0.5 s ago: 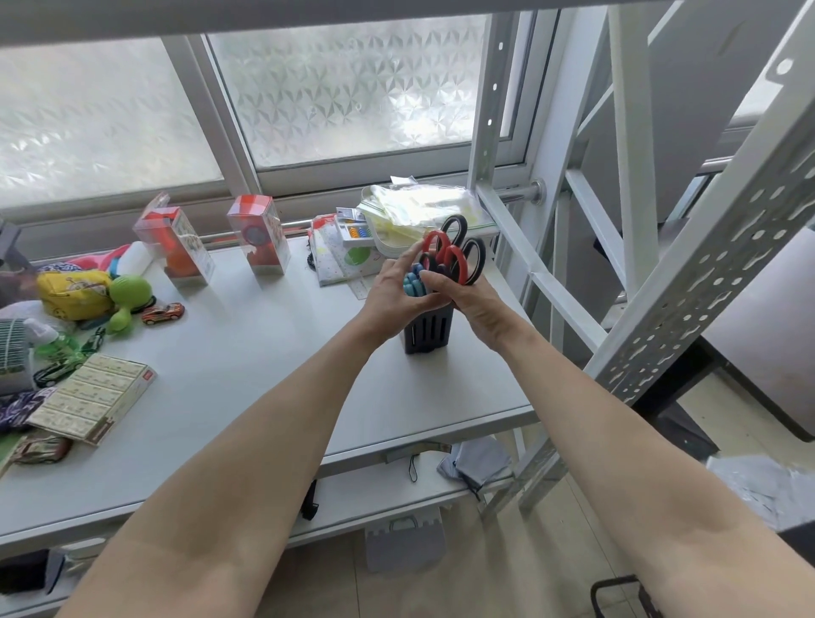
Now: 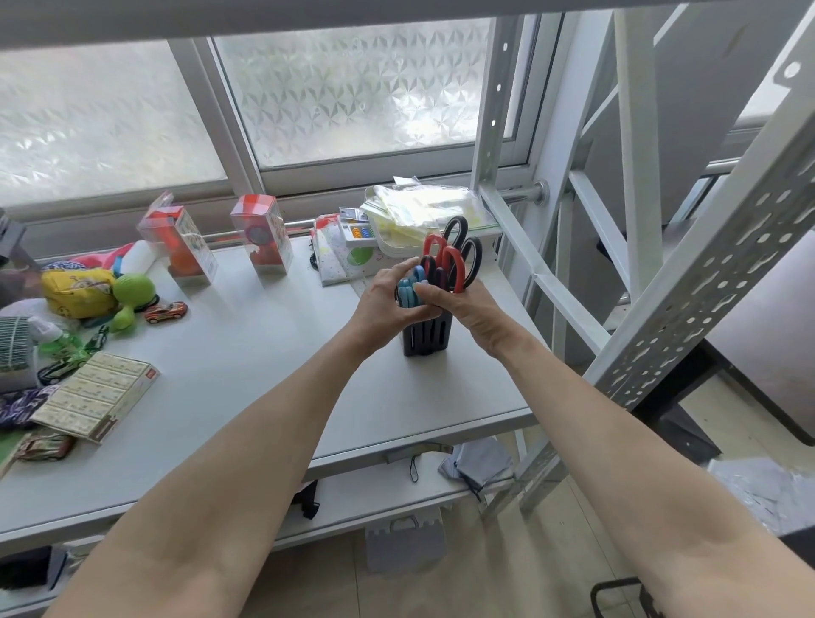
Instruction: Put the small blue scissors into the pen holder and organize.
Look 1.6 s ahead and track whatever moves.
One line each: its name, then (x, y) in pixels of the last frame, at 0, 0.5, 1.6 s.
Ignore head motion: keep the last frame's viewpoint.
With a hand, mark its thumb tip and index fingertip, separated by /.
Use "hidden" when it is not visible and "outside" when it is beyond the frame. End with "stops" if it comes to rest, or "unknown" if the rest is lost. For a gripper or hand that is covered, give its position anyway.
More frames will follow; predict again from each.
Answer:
left hand: (441, 308)/(421, 258) (419, 308)/(400, 270) (400, 347)/(389, 328)
right hand: (414, 289)/(411, 276) (430, 305)/(425, 280) (427, 337)/(434, 308)

